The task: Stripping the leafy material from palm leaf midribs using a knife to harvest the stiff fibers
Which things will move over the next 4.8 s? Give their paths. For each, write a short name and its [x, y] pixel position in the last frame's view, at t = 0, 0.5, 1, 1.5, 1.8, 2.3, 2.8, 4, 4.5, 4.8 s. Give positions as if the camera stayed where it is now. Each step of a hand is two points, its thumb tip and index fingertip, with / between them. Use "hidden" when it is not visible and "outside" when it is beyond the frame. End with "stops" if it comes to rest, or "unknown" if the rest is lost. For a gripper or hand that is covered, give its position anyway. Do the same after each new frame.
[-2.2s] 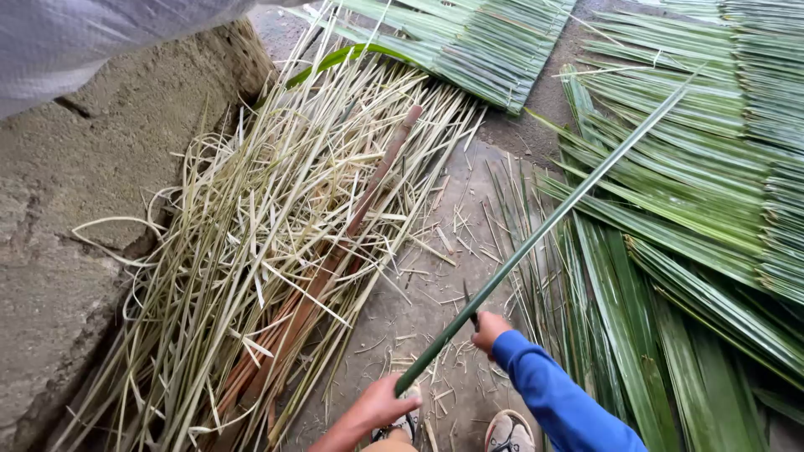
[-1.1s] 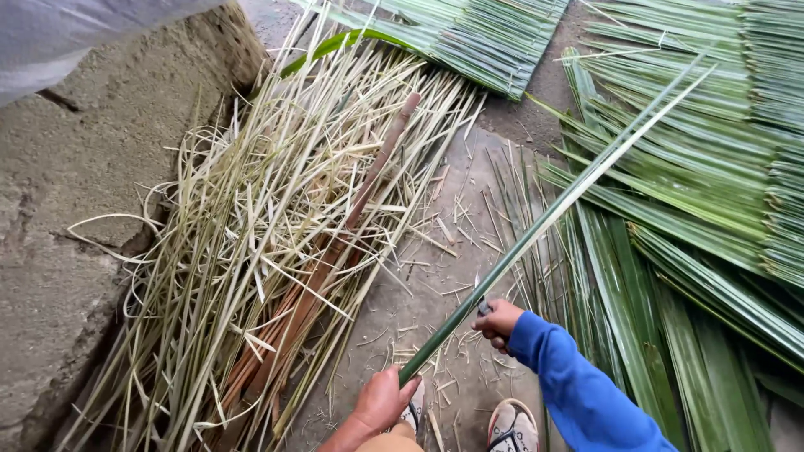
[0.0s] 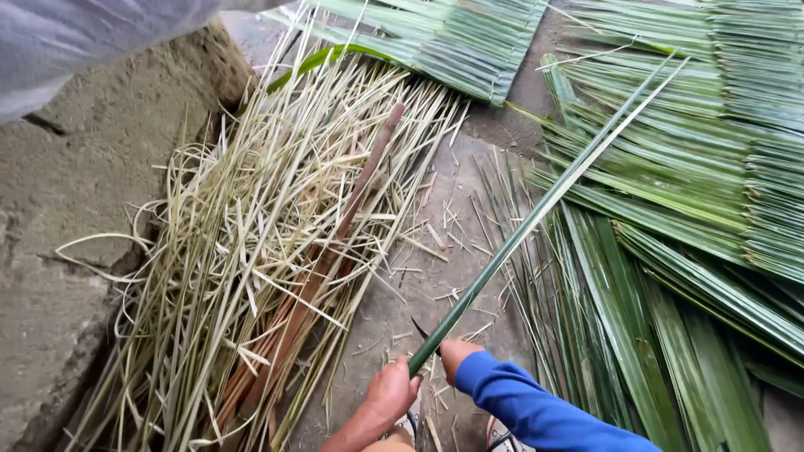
knife with a brown handle: [428, 339] [451, 329] [485, 315] [485, 253] [472, 252] [468, 260] [459, 275] hidden hidden [481, 339]
long palm midrib strip: [543, 208] [540, 175] [486, 203] [492, 205] [488, 201] [488, 211] [483, 216] [486, 205] [484, 194] [491, 197]
long palm midrib strip: [548, 210] [553, 203] [544, 191] stops
left hand: [419, 379]/[406, 369] [443, 344]/[438, 352] [429, 332]/[450, 346] [440, 330]/[466, 343] [440, 309]/[451, 322] [462, 243]/[481, 248] [466, 240]/[485, 241] [462, 250]/[487, 265] [462, 241]/[475, 256] [475, 250]/[485, 262]
right hand: [452, 369]/[446, 361] [462, 357]/[463, 342] [487, 324]/[482, 329] [487, 252]/[491, 279] [474, 255]/[476, 258] [472, 261]/[475, 281] [467, 282]/[474, 299] [458, 338]/[458, 353] [456, 388]/[444, 387] [476, 353]/[473, 361]

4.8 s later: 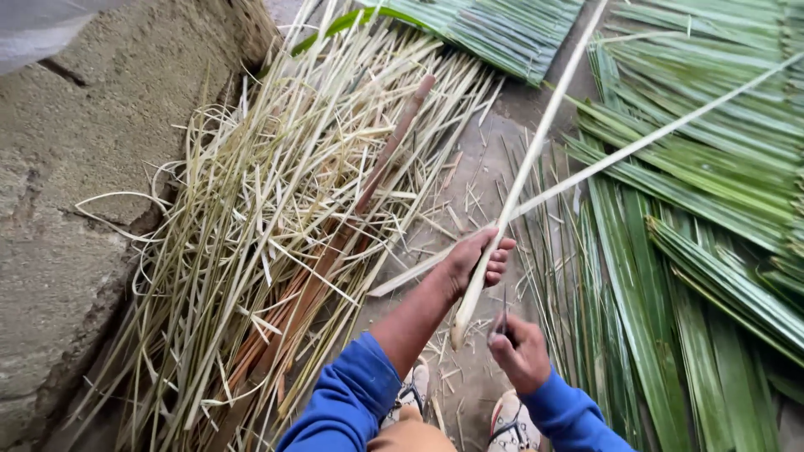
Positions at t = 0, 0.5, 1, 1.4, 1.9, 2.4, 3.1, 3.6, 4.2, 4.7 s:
knife with a brown handle: [504, 324] [495, 353] [509, 366] [497, 370] [496, 369] [487, 359] [493, 345] [469, 338] [542, 258] [484, 314]
long palm midrib strip: [523, 176] [517, 192] [506, 199] [491, 196] [495, 187] [490, 190] [507, 179] [529, 173] [550, 200] [550, 188]
short pale offcut: hidden hidden [490, 332] [479, 332] [379, 280] [277, 226] stops
left hand: [500, 231]/[511, 244] [485, 266]/[503, 279] [454, 323]/[463, 331] [456, 336]/[449, 316] [385, 302]/[391, 296] [412, 318]/[407, 309] [434, 350]/[429, 346] [436, 346]/[433, 336] [421, 365]/[423, 360] [423, 335]/[423, 342]
right hand: [499, 339]/[492, 345] [471, 332]/[480, 335] [482, 348]/[488, 349] [469, 342]/[477, 347] [466, 347]/[472, 347] [474, 336]/[463, 346] [484, 321]/[478, 323] [452, 317]/[448, 320] [541, 235]/[540, 235] [466, 291]/[467, 296]

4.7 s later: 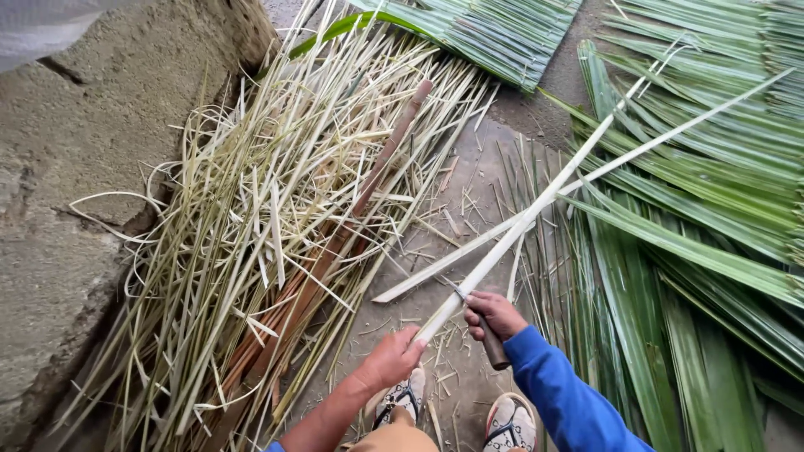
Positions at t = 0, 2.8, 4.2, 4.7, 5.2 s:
knife with a brown handle: [482, 321] [498, 296] [593, 239] [555, 294] [529, 323]
long palm midrib strip: [548, 197] [489, 265] hidden hidden [417, 358]
left hand: [423, 341]/[423, 349] [348, 409]/[355, 430] unknown
right hand: [464, 298]/[466, 303] [490, 274]/[481, 273] [596, 236]/[596, 233] [552, 279]/[550, 281] [524, 303]/[521, 301]

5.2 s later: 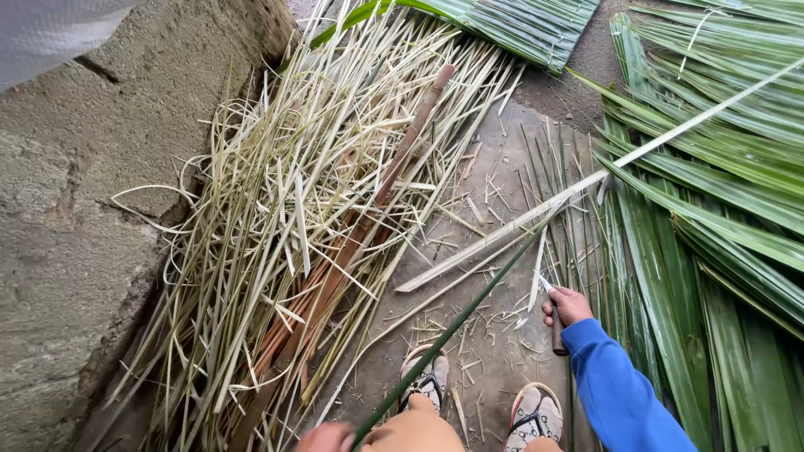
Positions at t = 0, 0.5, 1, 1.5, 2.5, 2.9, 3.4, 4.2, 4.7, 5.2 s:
knife with a brown handle: [555, 311] [544, 322] [531, 318] [552, 286] [551, 323] [542, 327] [555, 313] [535, 312] [497, 363] [516, 367]
long palm midrib strip: [440, 344] [475, 304] [497, 314] [490, 316] [440, 336] [423, 342] stops
long thin pale shaving: [421, 306] [421, 306] [421, 306] [421, 306] [420, 304] [420, 307] [444, 313] [459, 289] [480, 307] [340, 235]
short thin pale shaving: [538, 266] [538, 266] [538, 266] [538, 266] [538, 266] [538, 266] [538, 266] [535, 285] [501, 299] [366, 341]
left hand: [353, 436]/[359, 433] [453, 335]/[460, 317] [466, 344]/[470, 348] [460, 349]/[469, 355] [411, 324]/[403, 314] [402, 322]/[404, 325] [435, 329]/[436, 332] [466, 315]/[472, 317] [486, 337]/[496, 332] [358, 262]/[367, 267]
right hand: [549, 291]/[547, 289] [540, 297]/[536, 311] [524, 300]/[521, 288] [540, 266]/[533, 264] [529, 324]/[540, 331] [528, 333]/[538, 333] [544, 306]/[550, 312] [520, 308]/[525, 306] [483, 339]/[477, 339] [498, 347]/[491, 336]

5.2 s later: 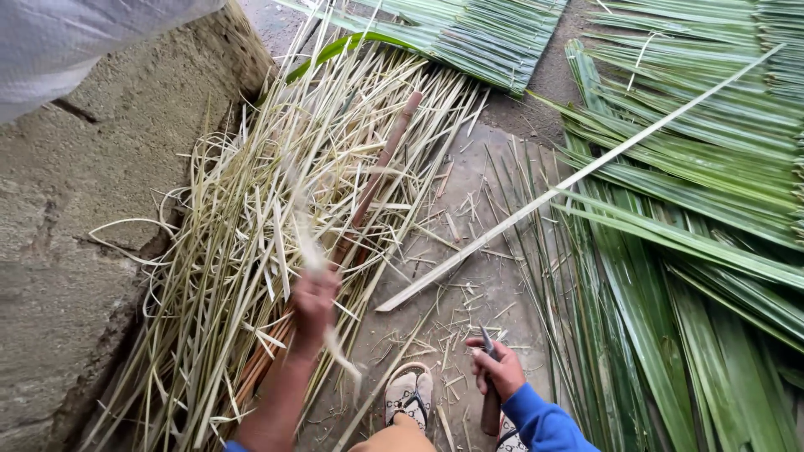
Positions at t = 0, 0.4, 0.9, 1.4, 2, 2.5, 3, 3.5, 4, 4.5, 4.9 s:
knife with a brown handle: [491, 373] [494, 391] [497, 387] [489, 345] [489, 330] [478, 316] [531, 298] [508, 302] [548, 265] [485, 310] [476, 322]
long palm midrib strip: [579, 175] [579, 175] [583, 181] [601, 168] [583, 169] [556, 164] [572, 196] [559, 201] [550, 224] [514, 235] [523, 215]
long thin pale shaving: [309, 251] [235, 232] stops
short thin pale shaving: [337, 352] [316, 405] hidden hidden hidden hidden hidden hidden hidden hidden hidden
left hand: [327, 275]/[337, 281] [359, 286]/[362, 262] [414, 307]/[408, 297] [455, 324]/[451, 325] [442, 331]/[436, 329] [426, 330]/[421, 330] [405, 356]/[399, 358] [400, 365]/[393, 369] [376, 399]/[370, 400] [383, 384]/[389, 374] [426, 346]/[427, 360]
right hand: [473, 355]/[466, 344] [476, 369]/[478, 371] [488, 372]/[488, 381] [476, 326]/[466, 324] [469, 311]/[465, 309] [459, 298]/[454, 292] [518, 280]/[515, 282] [495, 284]/[493, 286] [539, 248]/[535, 248] [474, 294]/[475, 296] [462, 305]/[460, 308]

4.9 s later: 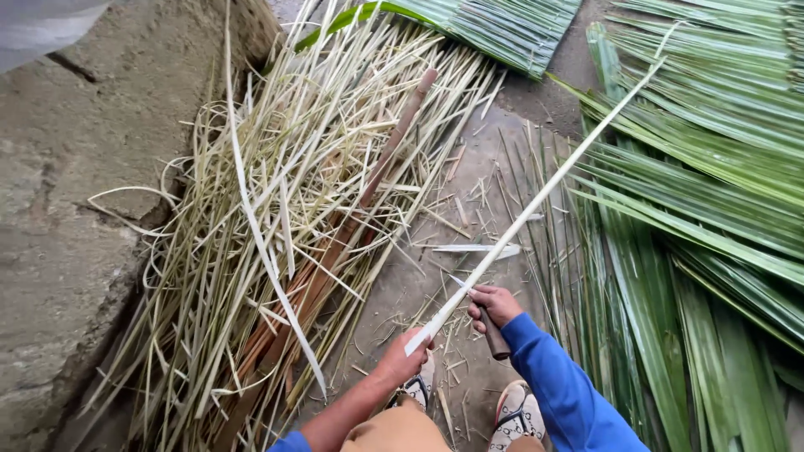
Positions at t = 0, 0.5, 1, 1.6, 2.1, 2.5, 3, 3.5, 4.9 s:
knife with a brown handle: [481, 311] [522, 270] [498, 273] [489, 316] [475, 316] [478, 299] [502, 293] [454, 338] [464, 297]
long palm midrib strip: [534, 205] [524, 239] [495, 242] [504, 246] [485, 255] [471, 259] [479, 269] [460, 278] [470, 266]
left hand: [431, 334]/[431, 347] [384, 386]/[391, 392] [359, 407]/[365, 415] [406, 354]/[416, 359] [419, 345]/[420, 359] [392, 385]/[396, 381] [369, 426]/[369, 432] [409, 344]/[425, 351] [434, 323]/[445, 329]
right hand: [468, 294]/[466, 296] [514, 253]/[511, 258] [486, 258]/[481, 261] [474, 293]/[458, 289] [460, 296]/[460, 304] [465, 281]/[463, 287] [488, 266]/[485, 274] [439, 317]/[436, 328] [459, 298]/[456, 296]

